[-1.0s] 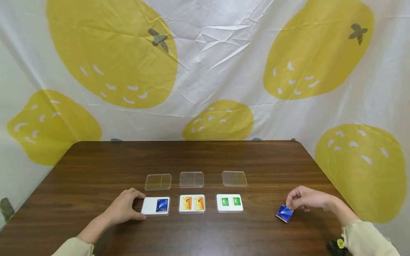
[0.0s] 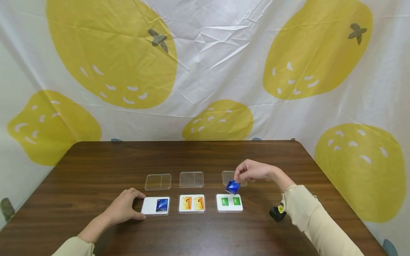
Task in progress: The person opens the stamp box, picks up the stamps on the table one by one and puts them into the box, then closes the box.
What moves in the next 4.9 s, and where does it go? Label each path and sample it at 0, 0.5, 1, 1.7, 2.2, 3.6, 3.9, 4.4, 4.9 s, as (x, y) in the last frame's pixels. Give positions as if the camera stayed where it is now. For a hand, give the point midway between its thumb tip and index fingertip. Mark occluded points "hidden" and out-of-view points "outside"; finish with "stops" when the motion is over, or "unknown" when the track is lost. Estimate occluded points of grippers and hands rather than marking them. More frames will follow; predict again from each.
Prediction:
blue stamp: (233, 187) (207, 186) (176, 191) (149, 202) stops
right hand: (238, 178) (213, 177) (184, 182) (159, 192) (158, 193) (166, 176) (167, 175) (169, 178) (171, 178)

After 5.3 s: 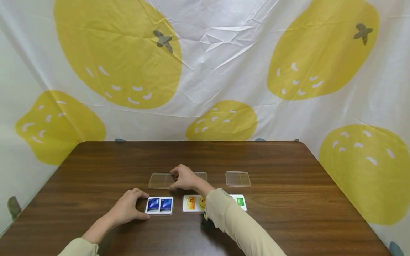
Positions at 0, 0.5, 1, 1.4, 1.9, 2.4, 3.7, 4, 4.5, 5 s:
clear plastic lid: (162, 181) (162, 187) (161, 203) stops
left hand: (155, 203) (155, 203) (156, 203) (156, 203) (155, 204) (155, 203) (181, 200) (186, 201) (189, 200) (189, 201)
right hand: (175, 178) (175, 185) (176, 199) (175, 201) (173, 202) (173, 202) (205, 173) stops

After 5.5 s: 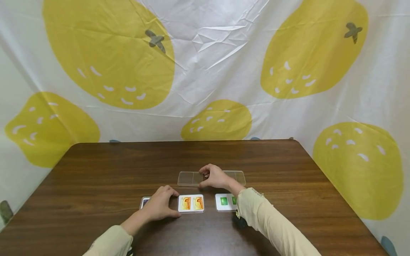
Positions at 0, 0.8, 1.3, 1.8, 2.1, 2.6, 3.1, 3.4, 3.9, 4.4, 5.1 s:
clear plastic lid: (190, 178) (192, 188) (193, 200) (191, 202) stops
right hand: (202, 176) (205, 185) (206, 196) (204, 198) (204, 198) (204, 199) (204, 200) (204, 200) (203, 200) (203, 200) (207, 193)

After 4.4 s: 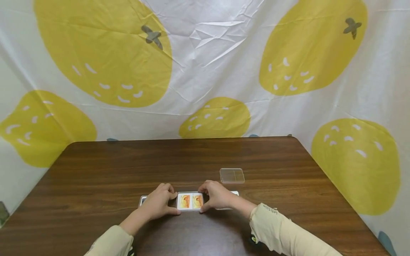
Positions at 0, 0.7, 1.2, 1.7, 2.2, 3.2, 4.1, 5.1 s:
clear plastic lid: (233, 176) (233, 176) (233, 176) (233, 176) (232, 176) (233, 187) (228, 199) hidden
left hand: (183, 199) (184, 198) (199, 196) (214, 198) stops
right hand: (202, 198) (205, 191) (226, 177) (236, 170) (240, 172) (241, 185) (237, 195) unknown

